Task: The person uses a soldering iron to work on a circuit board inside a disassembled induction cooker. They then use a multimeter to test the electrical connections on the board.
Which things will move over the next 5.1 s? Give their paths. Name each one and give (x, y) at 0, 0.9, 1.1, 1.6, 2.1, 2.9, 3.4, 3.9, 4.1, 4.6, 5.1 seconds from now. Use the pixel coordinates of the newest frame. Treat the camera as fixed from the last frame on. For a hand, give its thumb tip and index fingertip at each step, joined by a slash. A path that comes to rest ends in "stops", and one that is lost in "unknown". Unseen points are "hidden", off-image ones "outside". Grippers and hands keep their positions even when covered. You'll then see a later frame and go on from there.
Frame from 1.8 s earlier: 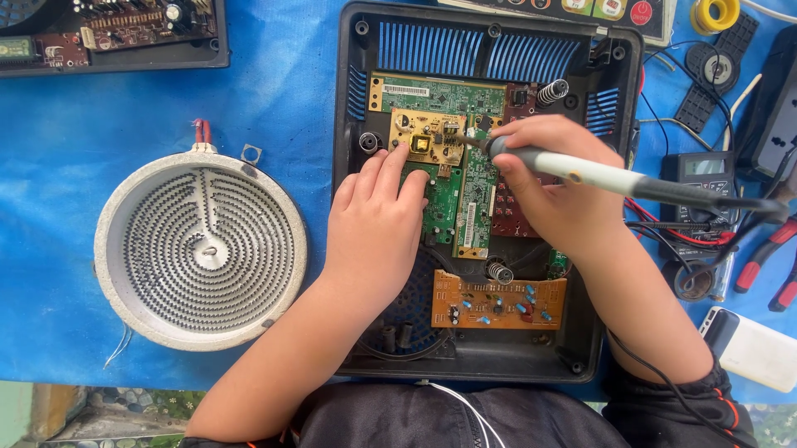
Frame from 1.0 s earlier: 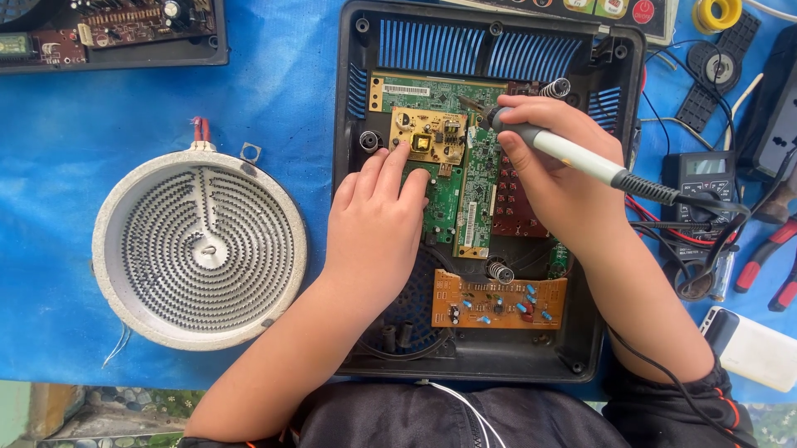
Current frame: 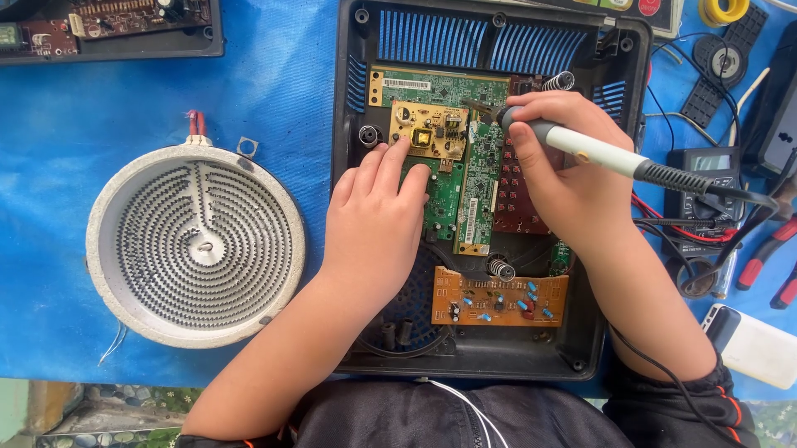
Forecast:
white and grey soldering iron: (588, 148) (558, 167) stops
left hand: (417, 197)/(418, 168) (418, 198)/(418, 167) (418, 197)/(419, 168) (418, 198)/(418, 170) (418, 197)/(419, 171) (417, 204)/(432, 142) (419, 202)/(430, 142) (419, 204)/(438, 148) (418, 205)/(437, 133) (423, 208)/(435, 148) (423, 206)/(436, 147)
right hand: (511, 130)/(517, 115) (485, 154)/(489, 130) stops

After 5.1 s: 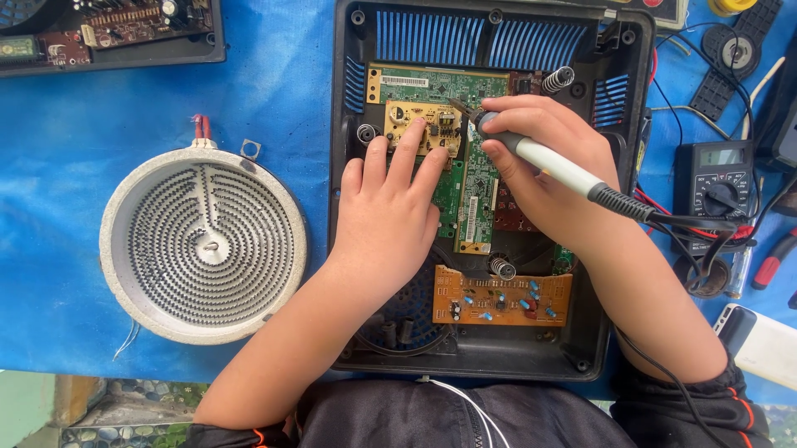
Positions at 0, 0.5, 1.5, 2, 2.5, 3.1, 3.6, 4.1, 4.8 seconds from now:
left hand: (422, 204)/(434, 145) (430, 173)/(438, 144) (430, 170)/(445, 138) (428, 171)/(443, 139) (439, 160)/(431, 118) (447, 157)/(417, 102) (444, 157)/(418, 101) stops
right hand: (485, 150)/(487, 128) (485, 151)/(490, 129) (484, 154)/(490, 129) (485, 154)/(489, 129) (486, 147)/(492, 124) (491, 140)/(501, 115) (490, 142)/(500, 118) (479, 160)/(480, 128) (477, 166)/(474, 130)

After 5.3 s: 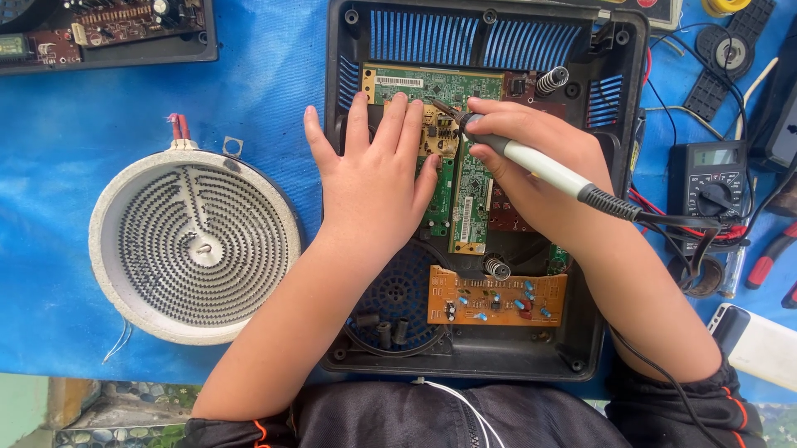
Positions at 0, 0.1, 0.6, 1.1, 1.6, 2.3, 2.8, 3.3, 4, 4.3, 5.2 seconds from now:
white and grey soldering iron: (542, 165) (542, 166) (565, 155) (588, 137) (595, 132) (563, 151) (564, 154) (544, 164) (539, 166) (540, 167) (567, 146)
right hand: (473, 158)/(473, 128) (476, 159)/(473, 127) (483, 142)/(490, 117) (515, 113)/(522, 101) (521, 109)/(528, 100) (486, 137)/(493, 114) (489, 140)/(495, 120) (480, 151)/(480, 127) (483, 153)/(478, 132) (482, 152)/(479, 133) (504, 179)/(511, 183)

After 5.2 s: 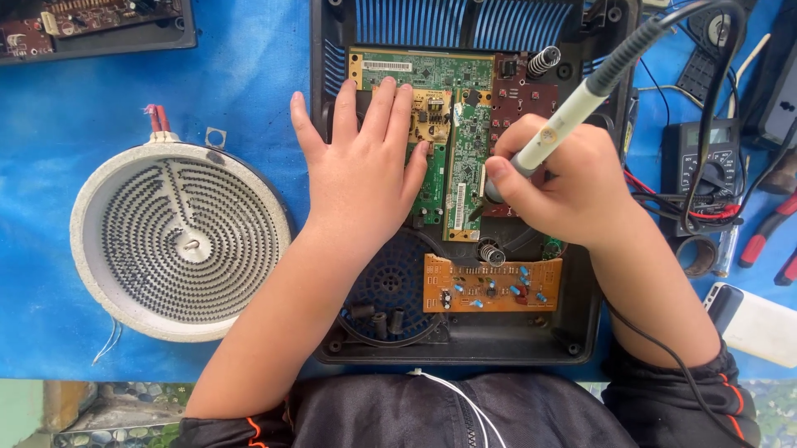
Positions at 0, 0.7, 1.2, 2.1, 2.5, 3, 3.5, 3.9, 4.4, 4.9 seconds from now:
white and grey soldering iron: (558, 127) (703, 215) (699, 236) (689, 260) (650, 272) (657, 270) (661, 266) (668, 263) (674, 258) (656, 281)
left hand: (423, 143)/(398, 84) (497, 241)/(495, 233) (439, 297)/(436, 291) (437, 287)/(433, 273) stops
right hand: (495, 163)/(503, 167) (628, 209)/(632, 211) (631, 207)/(636, 214) (586, 251)/(592, 259) (546, 271)/(555, 260) (552, 259)/(569, 263) (559, 253)/(574, 260) (567, 249)/(579, 259) (582, 248)/(588, 253) (553, 274)/(563, 269)

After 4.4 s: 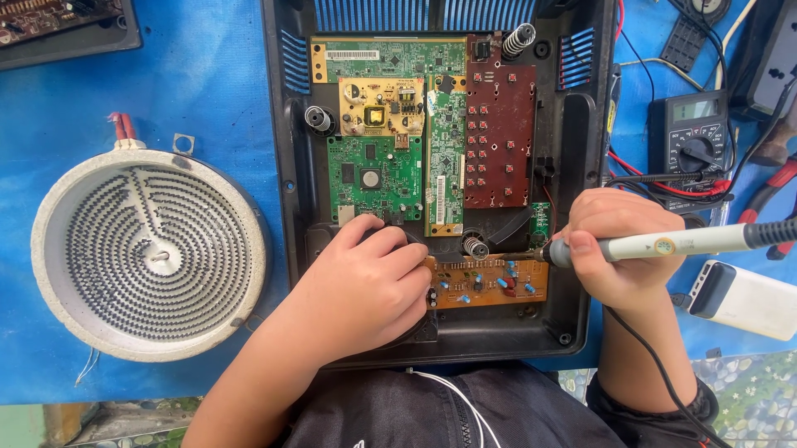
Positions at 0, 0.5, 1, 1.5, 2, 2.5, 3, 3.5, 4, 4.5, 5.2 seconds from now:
white and grey soldering iron: (665, 244) (647, 270) (640, 274) (656, 260) (663, 243) (620, 296) (620, 296) (626, 297) (626, 272) (628, 251) outside
left hand: (423, 289)/(416, 277) (422, 288)/(417, 276) (422, 289)/(415, 278) (422, 287)/(415, 278) (420, 286)/(414, 279) (420, 284)/(414, 279) (419, 286)/(413, 279) (418, 285)/(412, 280) (417, 281)/(418, 273) (425, 297)/(413, 299) (410, 314)/(414, 312)
right hand: (570, 237)/(577, 243) (542, 267)/(551, 261) (531, 272)/(544, 262) (548, 251)/(561, 256) (568, 237)/(574, 243) (517, 305)/(525, 290) (518, 294)/(529, 288) (528, 288)/(537, 287) (537, 269)/(548, 274) (551, 253)/(551, 269) (773, 207)/(741, 232)

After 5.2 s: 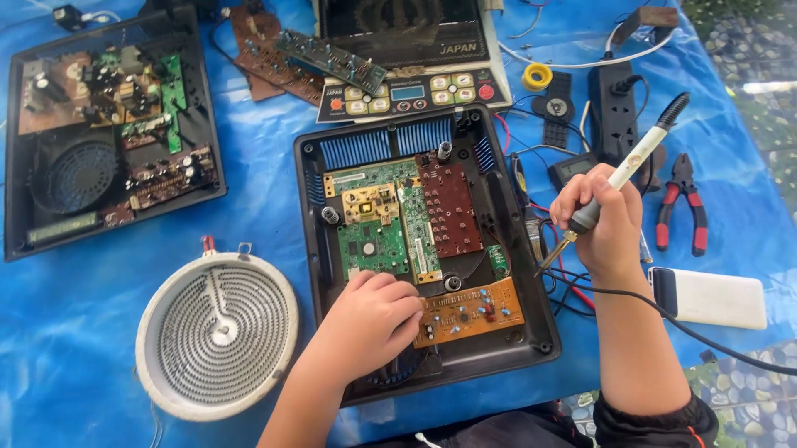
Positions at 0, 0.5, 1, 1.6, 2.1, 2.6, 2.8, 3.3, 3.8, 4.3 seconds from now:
white and grey soldering iron: (626, 169) (706, 162) (760, 281) (758, 259) (757, 225) (727, 189) (723, 186) (725, 186) (727, 191) (719, 185)
right hand: (595, 180)/(590, 199) (695, 170)/(660, 168) outside (752, 267)/(756, 274) (750, 231)/(768, 242) (731, 197)/(756, 219) (728, 199)/(754, 214) (747, 222)/(756, 202) (754, 226)/(763, 209) (740, 214)/(749, 200)

